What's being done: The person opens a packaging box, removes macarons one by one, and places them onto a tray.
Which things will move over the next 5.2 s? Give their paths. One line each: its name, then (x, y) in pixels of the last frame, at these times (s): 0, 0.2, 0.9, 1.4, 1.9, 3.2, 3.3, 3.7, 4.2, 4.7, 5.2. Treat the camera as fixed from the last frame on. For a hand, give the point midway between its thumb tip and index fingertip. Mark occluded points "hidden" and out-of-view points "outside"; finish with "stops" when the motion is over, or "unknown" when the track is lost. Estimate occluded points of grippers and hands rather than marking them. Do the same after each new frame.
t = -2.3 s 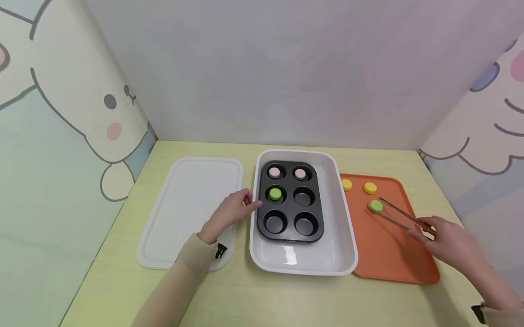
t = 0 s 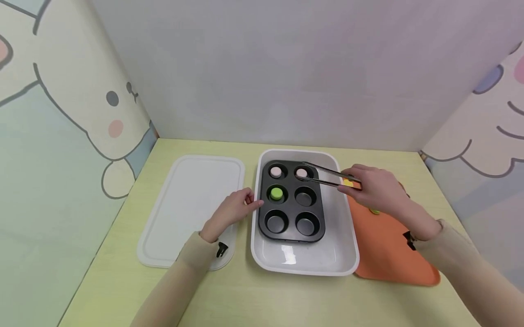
metal tongs: (337, 178) (325, 183) (309, 193) (306, 195) (307, 193) (360, 181) (367, 183) (388, 192) (397, 206) (391, 216) (387, 218)
green macaron: (277, 193) (277, 193) (277, 193) (276, 192) (277, 191) (321, 170) (326, 170) (347, 176) (358, 187) (354, 199) (353, 202)
right hand: (343, 185) (330, 188) (311, 199) (309, 202) (310, 199) (364, 189) (370, 190) (392, 200) (403, 214) (396, 224) (393, 226)

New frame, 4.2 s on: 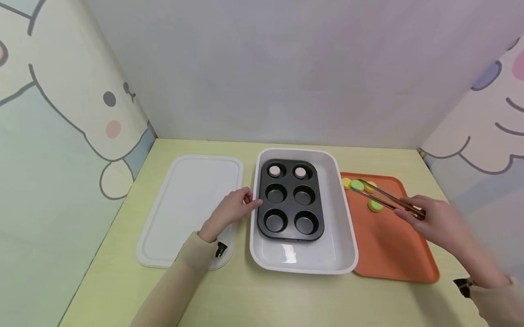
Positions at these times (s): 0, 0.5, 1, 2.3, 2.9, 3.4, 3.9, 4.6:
metal tongs: (396, 203) (390, 214) (386, 216) (396, 202) (384, 180) (359, 167) (337, 168) (333, 170)
green macaron: (357, 185) (353, 197) (351, 201) stops
right hand: (402, 211) (395, 222) (392, 224) (403, 211) (391, 188) (366, 173) (345, 173) (335, 174)

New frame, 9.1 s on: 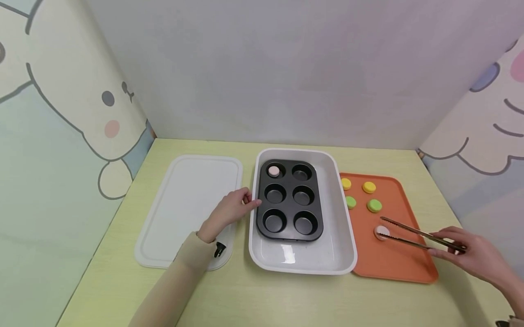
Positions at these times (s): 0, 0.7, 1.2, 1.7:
metal tongs: (428, 240) (410, 207) (384, 180) hidden
right hand: (436, 249) (417, 214) (391, 187) unknown

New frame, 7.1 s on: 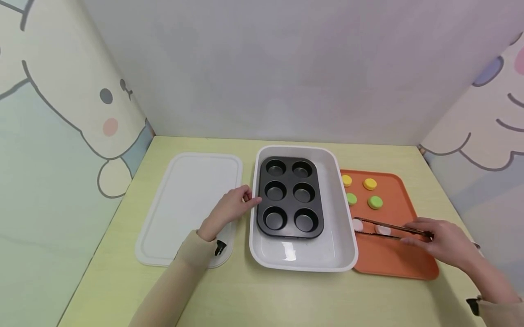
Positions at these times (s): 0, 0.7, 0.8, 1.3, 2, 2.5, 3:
metal tongs: (401, 232) (405, 230) (407, 230) (409, 208) (405, 210) (405, 218) (405, 221)
right hand: (408, 238) (412, 239) (415, 237) (420, 217) (408, 215) (407, 222) unknown

